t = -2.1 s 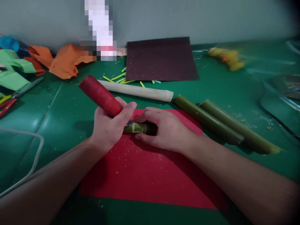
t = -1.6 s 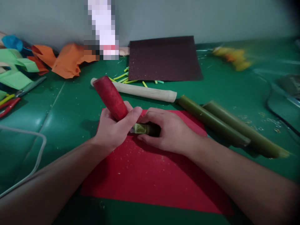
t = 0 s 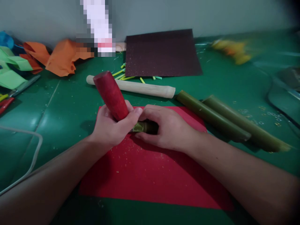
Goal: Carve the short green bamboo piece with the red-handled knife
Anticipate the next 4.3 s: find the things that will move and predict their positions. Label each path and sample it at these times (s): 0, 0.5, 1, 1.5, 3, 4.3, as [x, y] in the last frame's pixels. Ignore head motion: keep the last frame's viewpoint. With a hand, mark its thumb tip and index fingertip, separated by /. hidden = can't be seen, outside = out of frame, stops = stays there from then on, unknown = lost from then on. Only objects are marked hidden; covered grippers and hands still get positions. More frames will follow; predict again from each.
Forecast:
red-handled knife: [115, 103] [117, 104] [104, 103] [113, 104] [107, 98] [112, 103]
left hand: [139, 108]/[131, 119] [142, 110]/[133, 120] [135, 104]/[128, 118] [139, 110]/[131, 120] [136, 98]/[128, 114] [140, 106]/[129, 123]

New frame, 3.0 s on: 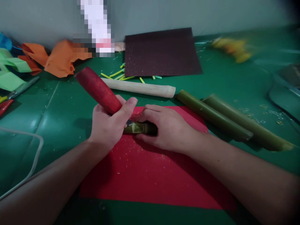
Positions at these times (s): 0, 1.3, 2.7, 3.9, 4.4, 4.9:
red-handled knife: [106, 99] [111, 104] [116, 106] [102, 100] [105, 111] [117, 102]
left hand: [136, 99]/[128, 115] [140, 107]/[129, 124] [146, 114]/[135, 125] [141, 100]/[130, 112] [140, 111]/[131, 126] [145, 108]/[133, 125]

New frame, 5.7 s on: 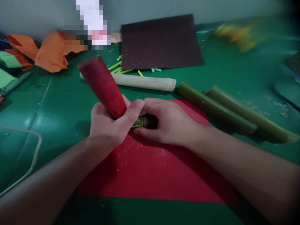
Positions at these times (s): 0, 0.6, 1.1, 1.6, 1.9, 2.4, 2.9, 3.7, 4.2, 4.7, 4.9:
red-handled knife: [109, 96] [100, 95] [99, 94] [101, 93] [104, 91] [105, 90] [111, 96] [100, 95] [112, 97] [103, 94] [99, 95]
left hand: [143, 97]/[132, 118] [142, 93]/[131, 110] [142, 94]/[131, 110] [137, 90]/[128, 116] [139, 90]/[128, 115] [140, 90]/[129, 111] [146, 99]/[131, 121] [138, 90]/[128, 116] [146, 101]/[132, 121] [143, 94]/[131, 106] [141, 93]/[132, 107]

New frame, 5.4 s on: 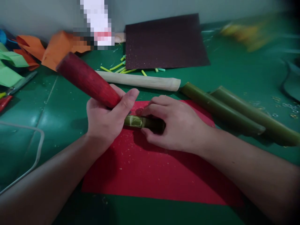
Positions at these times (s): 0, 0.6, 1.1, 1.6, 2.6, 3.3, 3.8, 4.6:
red-handled knife: [99, 90] [108, 106] [114, 106] [117, 103] [87, 102] [89, 102] [91, 102] [106, 102]
short green bamboo piece: [142, 122] [145, 123] [148, 124] [149, 124] [138, 122] [142, 124] stops
left hand: [139, 90]/[128, 106] [142, 105]/[135, 118] [144, 111]/[135, 124] [149, 110]/[140, 122] [137, 89]/[124, 114] [132, 92]/[125, 115] [133, 93]/[127, 115] [145, 99]/[133, 121]
right hand: [144, 127]/[142, 119] [139, 128]/[140, 121] [139, 129]/[142, 126] [138, 128]/[142, 124] [141, 120]/[140, 119] [146, 111]/[145, 121] [147, 112]/[147, 120] [140, 130]/[139, 121]

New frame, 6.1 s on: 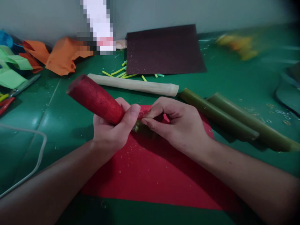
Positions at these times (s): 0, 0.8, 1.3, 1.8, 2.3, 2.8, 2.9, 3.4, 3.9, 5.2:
red-handled knife: [105, 106] [104, 107] [104, 106] [104, 106] [112, 107] [101, 102] [103, 102] [117, 106] [119, 104] [101, 102]
short green bamboo piece: [140, 128] [141, 127] [141, 127] [141, 127] [142, 128] [140, 126] [140, 126] [145, 127] [146, 127] [141, 127]
left hand: [141, 102]/[133, 121] [141, 103]/[133, 122] [142, 102]/[132, 122] [140, 103]/[133, 121] [143, 107]/[134, 124] [141, 99]/[133, 114] [139, 98]/[132, 117] [146, 110]/[135, 126] [149, 111]/[139, 121] [142, 102]/[132, 117]
right hand: [142, 118]/[149, 125] [143, 115]/[141, 123] [143, 116]/[147, 123] [150, 110]/[139, 114] [138, 132]/[138, 125] [137, 132]/[139, 124] [137, 133]/[139, 125] [138, 132]/[140, 126] [137, 131]/[139, 124] [136, 132]/[139, 126]

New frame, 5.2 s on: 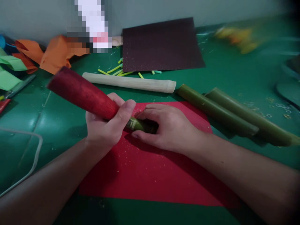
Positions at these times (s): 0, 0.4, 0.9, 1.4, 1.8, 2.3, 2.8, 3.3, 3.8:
red-handled knife: [95, 101] [104, 105] [103, 105] [101, 103] [105, 104] [99, 101] [104, 101] [99, 99] [98, 99]
left hand: [137, 100]/[128, 116] [139, 104]/[128, 122] [137, 104]/[127, 121] [136, 102]/[128, 120] [140, 105]/[131, 120] [139, 101]/[130, 118] [141, 104]/[130, 119] [141, 102]/[130, 118] [143, 98]/[130, 117]

